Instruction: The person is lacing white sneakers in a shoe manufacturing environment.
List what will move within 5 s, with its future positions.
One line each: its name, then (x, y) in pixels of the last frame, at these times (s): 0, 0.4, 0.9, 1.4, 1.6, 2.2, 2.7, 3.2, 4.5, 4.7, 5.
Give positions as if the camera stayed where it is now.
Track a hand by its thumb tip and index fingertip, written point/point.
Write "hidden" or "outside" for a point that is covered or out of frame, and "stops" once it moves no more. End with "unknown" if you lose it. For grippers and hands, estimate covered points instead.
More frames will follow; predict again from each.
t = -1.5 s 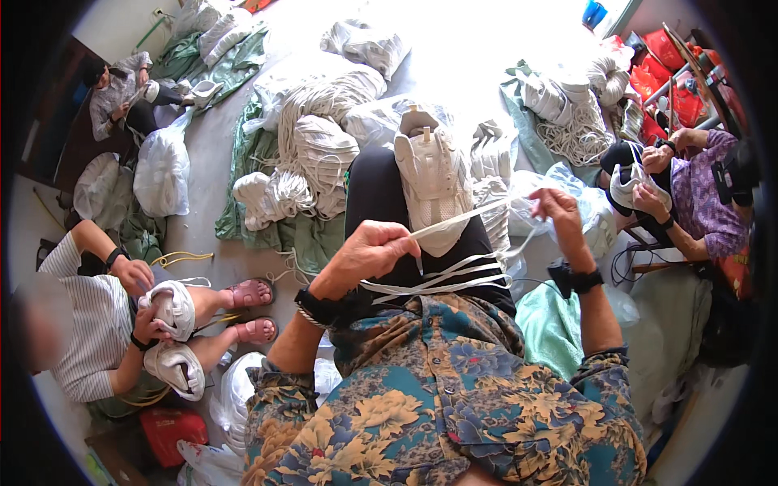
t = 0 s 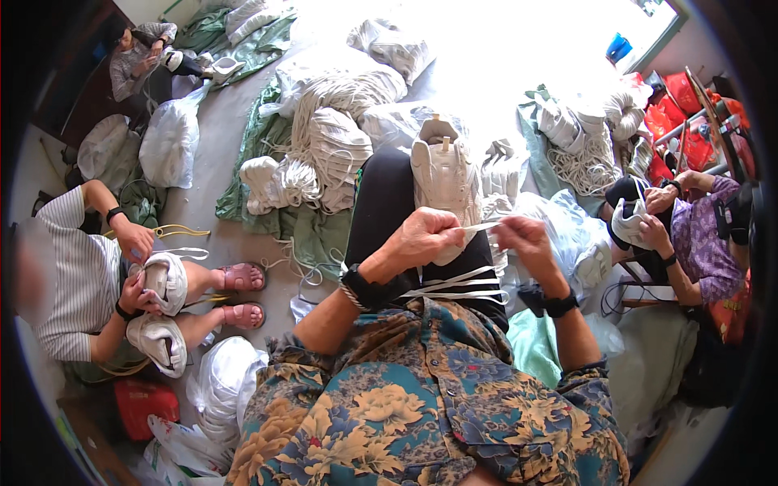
flat white shoelace: (479, 227) (473, 228) (462, 227) (449, 201) (451, 201) (449, 201) (448, 203) (446, 201) (423, 198) (424, 201) (439, 202)
left hand: (463, 230)/(460, 243) (470, 232)/(465, 250) (453, 216)/(454, 232) unknown
right hand: (498, 231)/(491, 231) (475, 240)/(470, 220) (468, 224)/(466, 221) (463, 199)/(464, 197) (463, 197)/(466, 195) (460, 197)/(464, 194) (462, 198)/(465, 197) (457, 198)/(459, 199) (450, 154)/(448, 136) (458, 153)/(455, 140) (460, 151)/(457, 143)

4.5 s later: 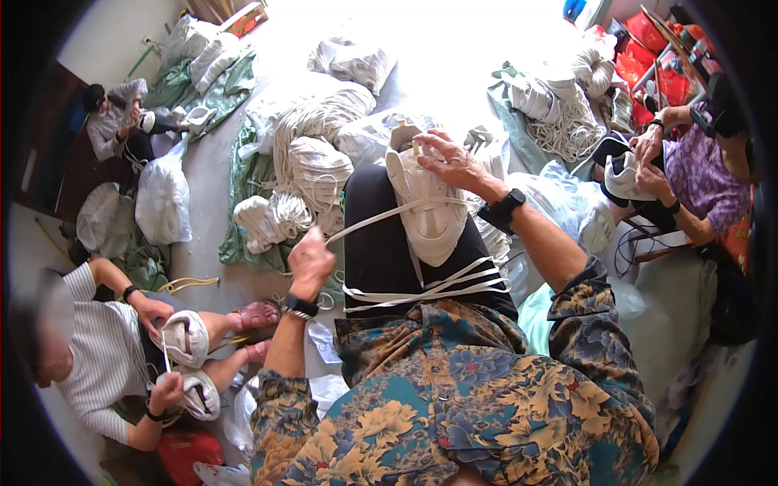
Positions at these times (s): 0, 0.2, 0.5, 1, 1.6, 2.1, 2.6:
flat white shoelace: (407, 207) (408, 209) (419, 208) (419, 208) (419, 208) (424, 206) (426, 203)
left hand: (324, 244)/(324, 241) (331, 235)/(327, 229) (421, 154)/(419, 144) (421, 166)/(425, 157) (416, 162)/(420, 153) (389, 220)/(404, 229) (368, 203)/(381, 193)
right hand: (423, 158)/(418, 140) (430, 155)/(426, 143) (432, 153)/(428, 146) (429, 149)/(420, 145) (424, 150)/(417, 139) (483, 216)/(475, 225) (511, 162)/(503, 164)

